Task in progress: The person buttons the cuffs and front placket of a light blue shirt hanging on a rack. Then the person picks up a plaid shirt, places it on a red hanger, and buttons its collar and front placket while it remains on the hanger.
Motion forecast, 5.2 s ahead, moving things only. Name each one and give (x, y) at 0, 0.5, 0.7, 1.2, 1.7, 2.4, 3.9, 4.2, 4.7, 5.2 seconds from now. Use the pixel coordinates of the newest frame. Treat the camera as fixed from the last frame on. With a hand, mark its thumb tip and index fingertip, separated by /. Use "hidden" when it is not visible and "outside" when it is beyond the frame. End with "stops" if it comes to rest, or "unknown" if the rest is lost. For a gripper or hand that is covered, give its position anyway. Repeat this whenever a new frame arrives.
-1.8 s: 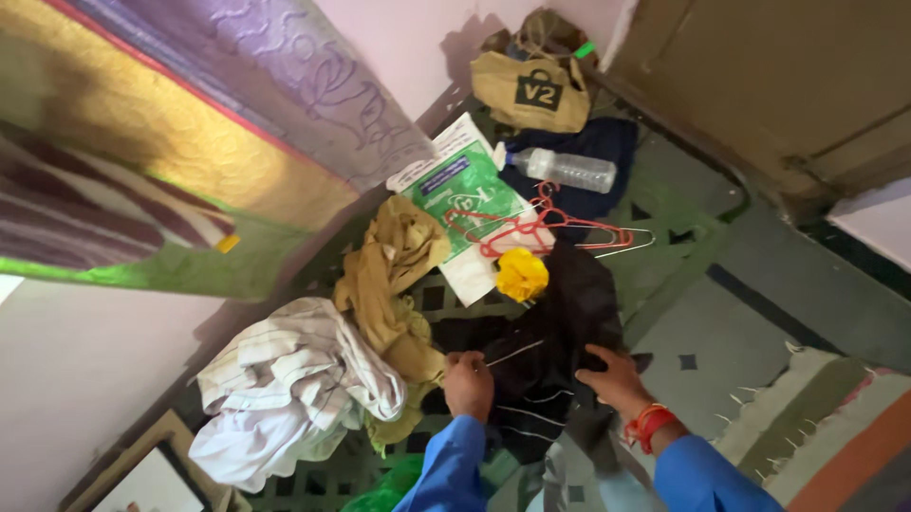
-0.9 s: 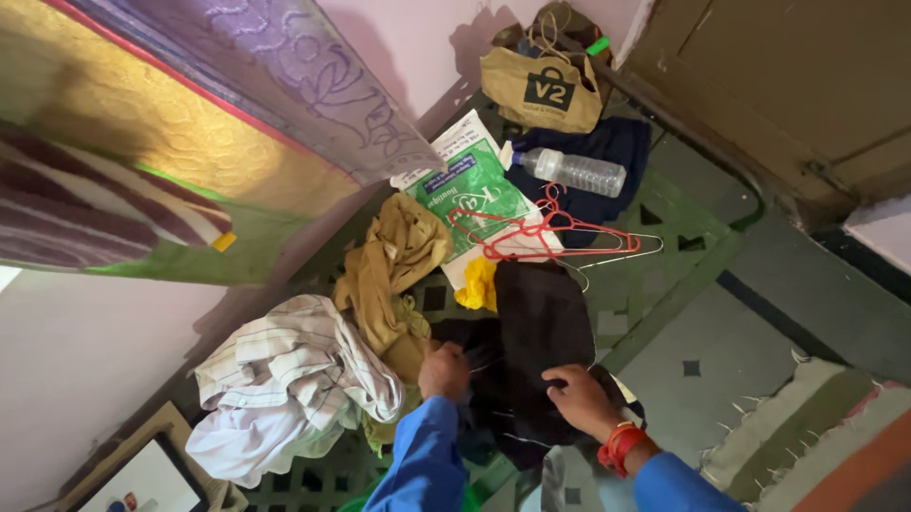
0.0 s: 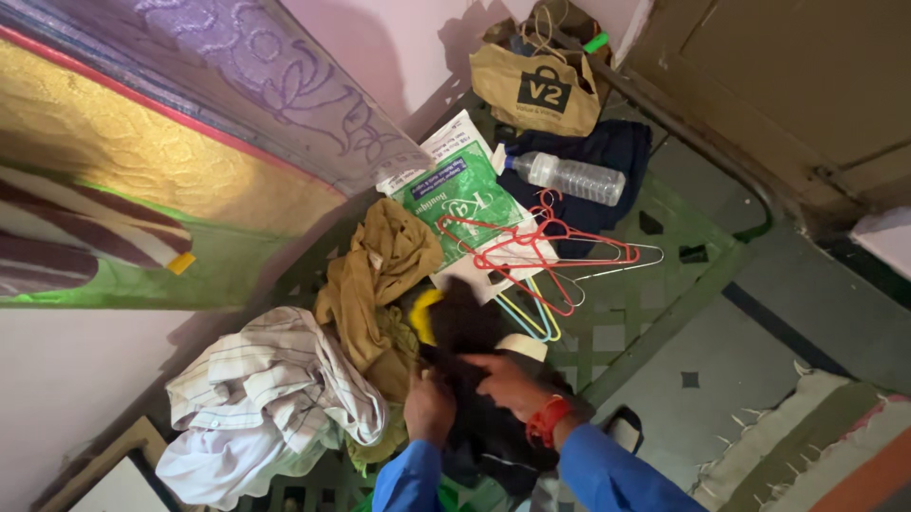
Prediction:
white plaid shirt: (278, 373) (278, 373) (286, 374) (392, 343) (477, 355) (675, 344) (629, 349) (638, 361) (840, 409) outside
red plastic hanger: (555, 247) (555, 247) (555, 247) (555, 247) (555, 247) (555, 247) (546, 265) (539, 260) (655, 258) (897, 312)
black garment with white piping: (484, 391) (467, 380) (474, 373) (499, 376) stops
left hand: (448, 377)/(442, 372) (409, 381)/(409, 381) (378, 387)/(369, 395) (542, 336)/(539, 325) (548, 382)/(507, 312) (663, 386)/(638, 374) (502, 313)/(489, 290) (494, 298)/(489, 298) (563, 307)/(565, 313) (697, 390)/(704, 404)
right hand: (484, 389)/(464, 360) (530, 375)/(529, 359) (545, 385)/(546, 368) (538, 331)/(555, 305) (614, 310)/(580, 308) (663, 326)/(649, 326) (639, 368)/(637, 366) (646, 375)/(644, 375) (759, 372)/(726, 365) outside/(832, 377)

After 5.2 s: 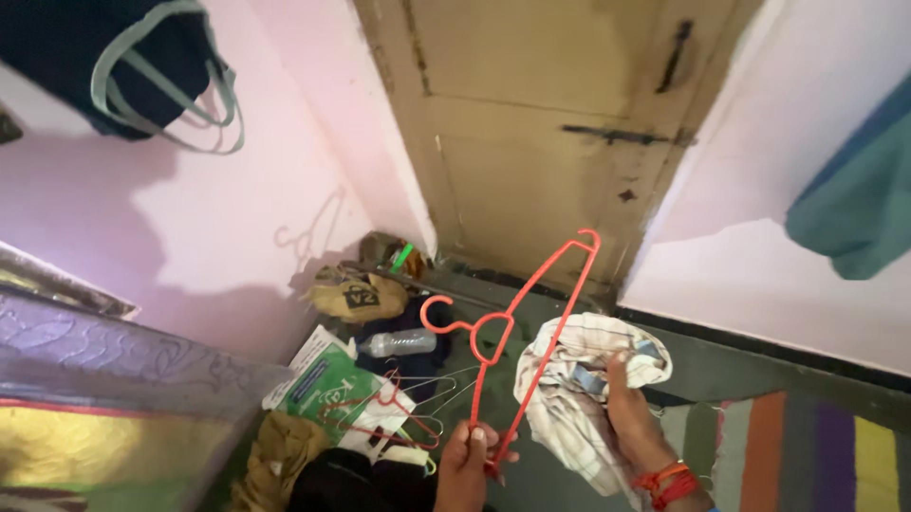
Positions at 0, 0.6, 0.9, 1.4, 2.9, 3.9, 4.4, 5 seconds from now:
white plaid shirt: (581, 387) (688, 471) (749, 506) outside outside outside outside outside
red plastic hanger: (515, 346) (633, 374) (734, 495) outside outside outside hidden outside
left hand: (477, 429)/(490, 436) (524, 440)/(543, 451) (561, 482)/outside outside outside outside outside outside
right hand: (615, 362)/(593, 380) (738, 394)/(718, 386) (892, 440)/(813, 400) outside outside outside outside outside

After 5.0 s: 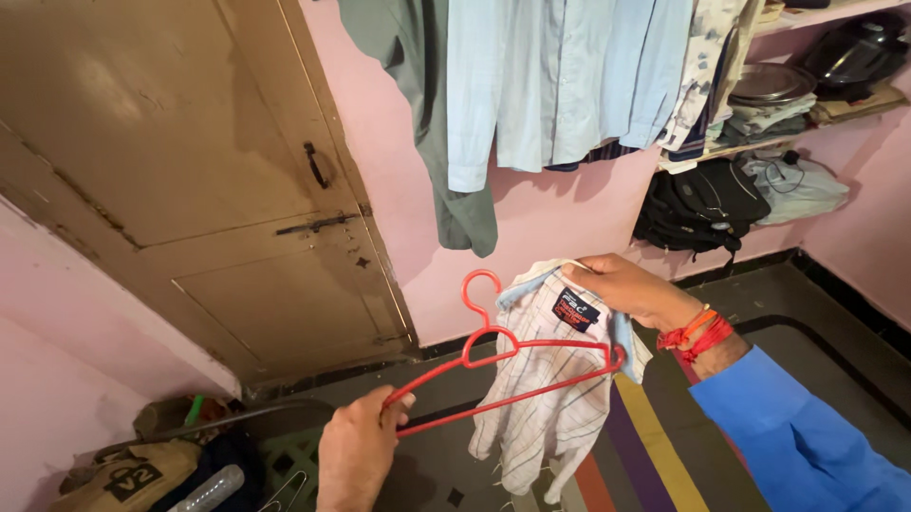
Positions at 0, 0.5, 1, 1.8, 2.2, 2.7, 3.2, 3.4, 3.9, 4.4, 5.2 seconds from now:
white plaid shirt: (555, 373) (570, 366) (572, 357) (628, 317) (633, 294) (630, 271) (632, 246) (633, 221) (647, 189) (658, 166) (615, 193)
red plastic hanger: (501, 370) (524, 373) (516, 350) (564, 295) (599, 270) (620, 238) (624, 210) (632, 181) (656, 149) (662, 134) (599, 152)
left hand: (403, 398)/(400, 407) (432, 401)/(434, 406) (432, 373)/(430, 368) (491, 339)/(492, 327) (530, 320)/(533, 316) (555, 271)/(541, 253) (548, 213)/(549, 218) (552, 203)/(547, 199) (566, 180)/(562, 183) (600, 157)/(594, 154) (542, 152)/(538, 147)
right hand: (567, 271)/(554, 285) (558, 270)/(546, 281) (585, 274)/(582, 268) (595, 254)/(575, 250) (616, 241)/(599, 223) (638, 208)/(622, 190) (647, 188)/(634, 172) (662, 173)/(640, 151) (667, 142)/(663, 123) (668, 133)/(667, 110) (695, 155)/(688, 150)

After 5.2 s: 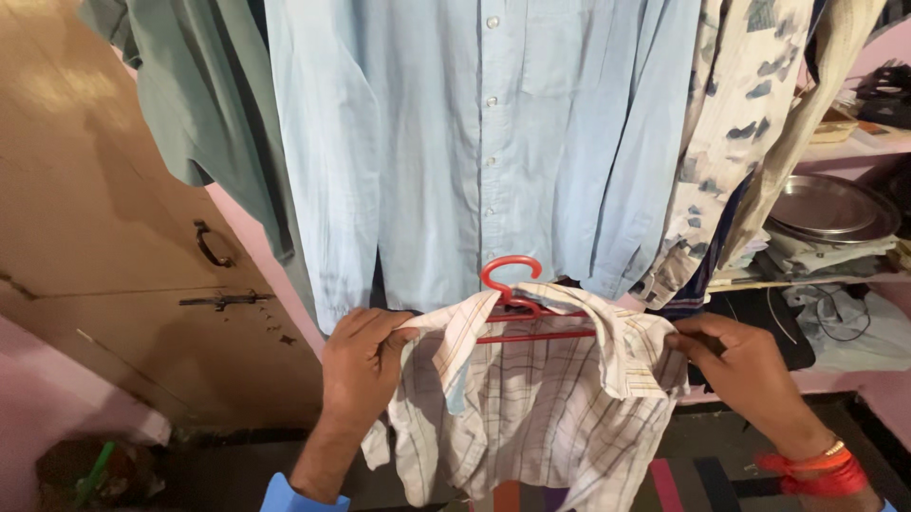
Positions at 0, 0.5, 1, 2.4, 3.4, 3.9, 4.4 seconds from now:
white plaid shirt: (527, 391) (479, 384) (476, 364) (492, 400) (508, 413) (498, 407) (507, 415)
red plastic hanger: (520, 320) (453, 301) (440, 298) (504, 344) (526, 350) (520, 346) (523, 355)
left hand: (412, 326)/(407, 317) (365, 314)/(361, 307) (357, 312)/(352, 300) (401, 341)/(405, 331) (394, 350)/(398, 346) (381, 347)/(385, 344) (384, 358)/(389, 359)
right hand: (680, 337)/(673, 325) (648, 377)/(645, 374) (607, 362)/(614, 344) (590, 342)/(590, 328) (610, 347)/(601, 338) (580, 371)/(586, 368) (619, 354)/(621, 341)

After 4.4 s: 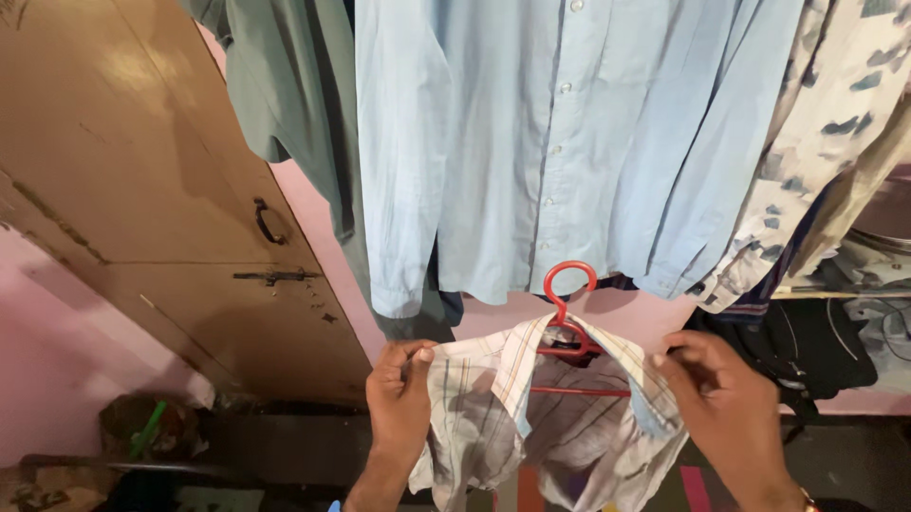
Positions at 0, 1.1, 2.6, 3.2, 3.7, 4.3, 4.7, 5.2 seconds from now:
white plaid shirt: (548, 415) (543, 416) (593, 416) (606, 411) (625, 389) (613, 374) (600, 396) (595, 419)
red plastic hanger: (567, 356) (558, 348) (618, 340) (658, 325) (689, 301) (666, 285) (625, 318) (597, 337)
left hand: (425, 349)/(429, 349) (404, 335)/(421, 341) (457, 358)/(449, 344) (414, 415)/(392, 408) (370, 474)/(361, 466) (462, 454)/(457, 447) (496, 383)/(496, 370) (505, 344)/(515, 321)
right hand: (670, 362)/(671, 349) (642, 355)/(639, 342) (708, 343)/(702, 332) (759, 335)/(749, 322) (794, 326)/(780, 311) (756, 322)/(742, 311) (723, 338)/(715, 320) (691, 343)/(673, 331)

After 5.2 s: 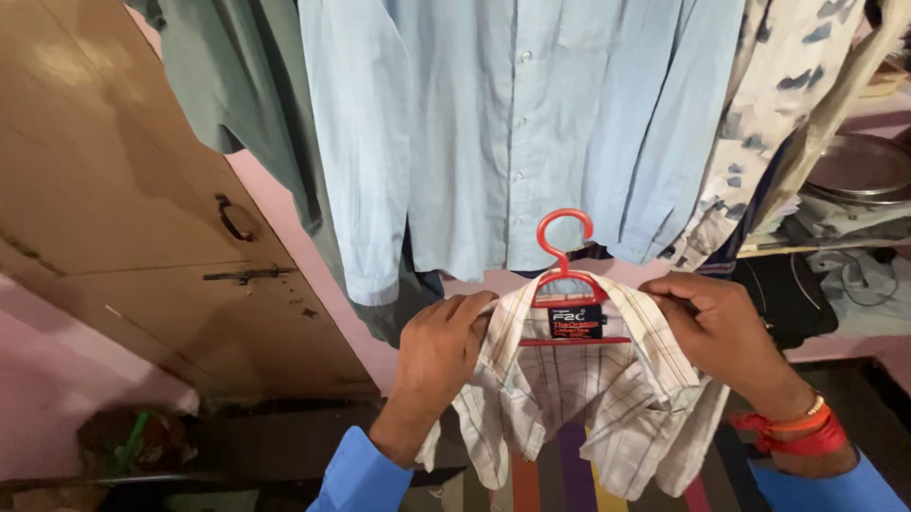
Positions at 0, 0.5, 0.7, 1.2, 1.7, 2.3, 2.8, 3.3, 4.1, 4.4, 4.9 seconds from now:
white plaid shirt: (572, 384) (560, 383) (558, 384) (548, 375) (559, 381) (609, 379) (619, 367) (601, 374) (595, 372) (602, 366) (589, 323)
red plastic hanger: (569, 304) (564, 307) (562, 308) (552, 305) (560, 309) (631, 292) (643, 278) (629, 284) (612, 284) stops
left hand: (479, 319)/(487, 295) (489, 317)/(495, 298) (493, 315)/(494, 300) (485, 312)/(483, 301) (486, 316)/(488, 298) (477, 302)/(474, 276) (470, 298)/(464, 289) (452, 303)/(456, 300) (454, 314)/(452, 308) (457, 312)/(453, 300) (462, 323)/(457, 319)
right hand: (661, 302)/(644, 291) (646, 300)/(636, 291) (643, 301)/(637, 287) (659, 307)/(660, 285) (688, 308)/(685, 299) (759, 319)/(760, 306) (777, 302)/(767, 285) (750, 303)/(741, 288) (730, 296)/(725, 282) (729, 295)/(727, 282) (708, 288)/(709, 280)

